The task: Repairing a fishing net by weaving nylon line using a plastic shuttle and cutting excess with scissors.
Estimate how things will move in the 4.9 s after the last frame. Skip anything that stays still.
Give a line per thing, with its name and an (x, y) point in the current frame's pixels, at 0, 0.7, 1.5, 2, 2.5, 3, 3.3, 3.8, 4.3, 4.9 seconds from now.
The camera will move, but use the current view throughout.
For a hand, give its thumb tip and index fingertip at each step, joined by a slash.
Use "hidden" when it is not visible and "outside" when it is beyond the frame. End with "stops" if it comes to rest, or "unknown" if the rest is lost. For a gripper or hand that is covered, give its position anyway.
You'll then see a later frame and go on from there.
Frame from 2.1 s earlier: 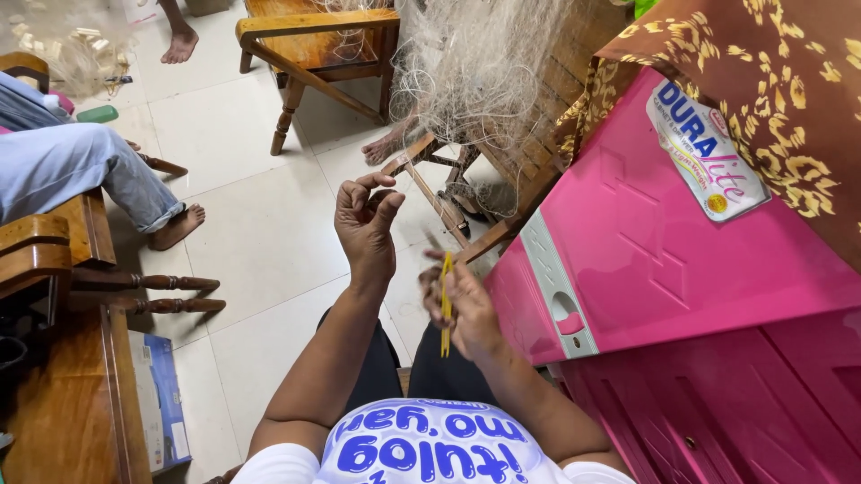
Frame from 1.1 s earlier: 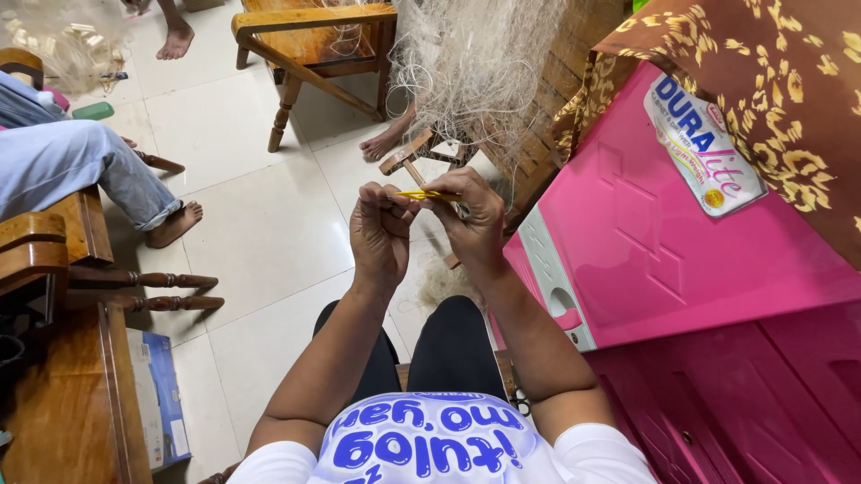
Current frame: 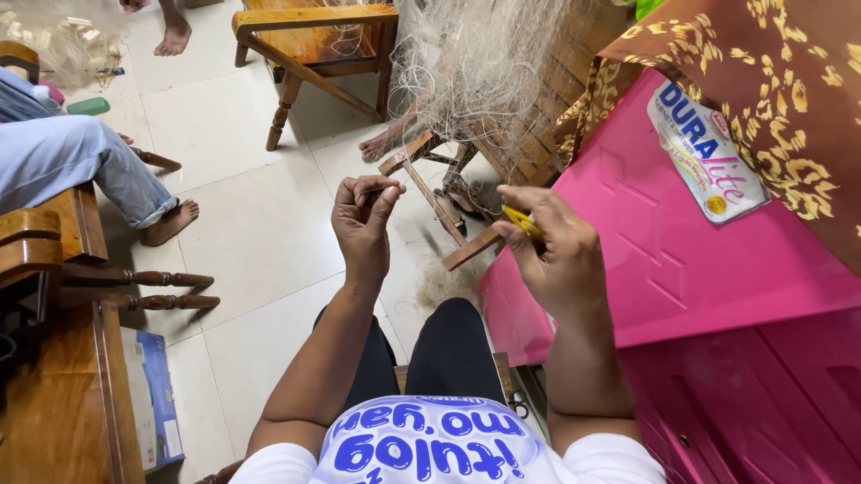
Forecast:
yellow plastic netting shuttle: (523, 223) (523, 201) (460, 140) (427, 179) (301, 409) (309, 406) (378, 352) (447, 176) (456, 173) (456, 166)
left hand: (394, 185)/(363, 203) (407, 178)/(366, 193) (422, 199)/(386, 205) (417, 198)/(382, 202) (402, 198)/(369, 203) (410, 197)/(376, 203) (393, 180)/(362, 198) (392, 173)/(366, 187) (382, 163)/(362, 177) (383, 162)/(365, 179)
right hand: (499, 224)/(502, 194) (514, 197)/(503, 179) (475, 130)/(469, 141) (429, 158)/(417, 168) (308, 408)/(291, 406) (316, 409)/(303, 404) (367, 366)/(353, 376) (446, 185)/(440, 182) (462, 183)/(454, 180) (453, 166)/(448, 162)

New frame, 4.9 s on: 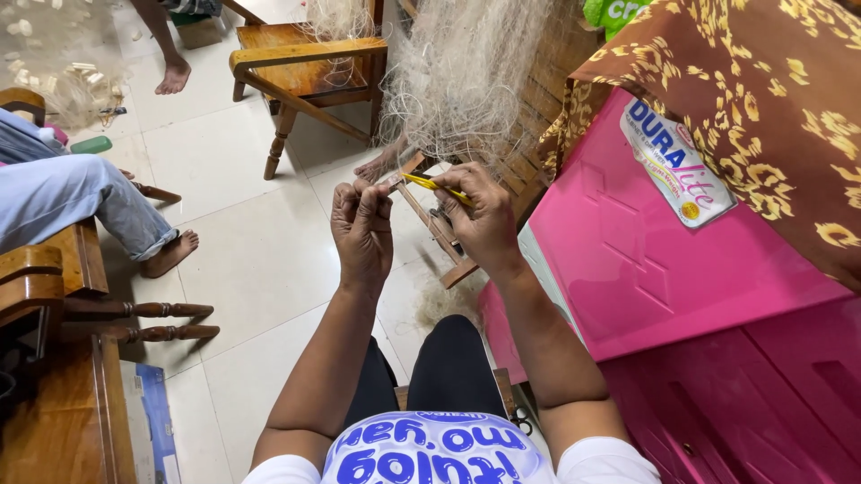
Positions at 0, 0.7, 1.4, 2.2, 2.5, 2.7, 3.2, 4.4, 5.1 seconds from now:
yellow plastic netting shuttle: (439, 188) (431, 191) (396, 218) (400, 306) (387, 321) (398, 330) (408, 330) (478, 193) (477, 201)
left hand: (370, 187)/(354, 204) (375, 193)/(355, 215) (392, 200)/(368, 218) (383, 201)/(357, 219) (391, 203)/(358, 218) (388, 199)/(357, 217) (398, 203)/(362, 215) (400, 186)/(371, 212) (399, 181)/(368, 204)
right hand: (436, 188)/(431, 185) (437, 192)/(429, 186) (400, 207)/(395, 204) (371, 294)/(347, 267) (354, 312)/(339, 282) (367, 322)/(343, 286) (377, 320)/(349, 287) (473, 180)/(448, 156) (454, 199)/(435, 182)

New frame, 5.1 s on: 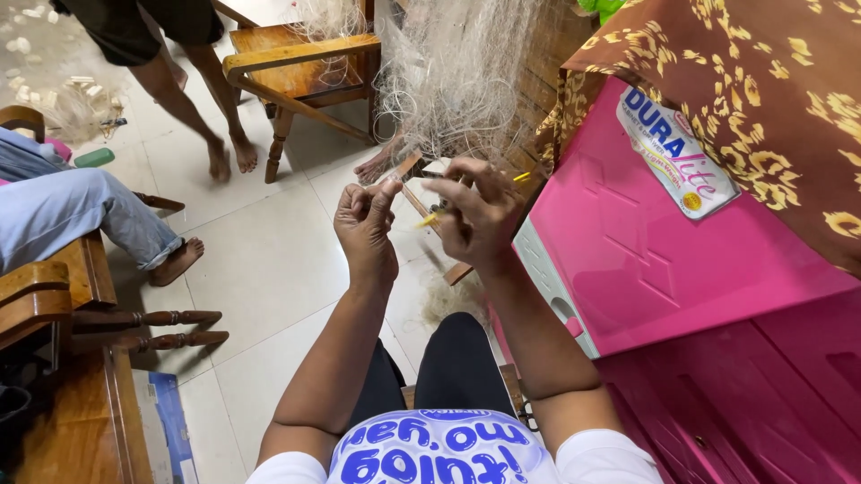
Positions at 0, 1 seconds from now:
yellow plastic netting shuttle: (471, 200) (457, 179)
right hand: (447, 199)/(427, 183) (447, 163)/(438, 137)

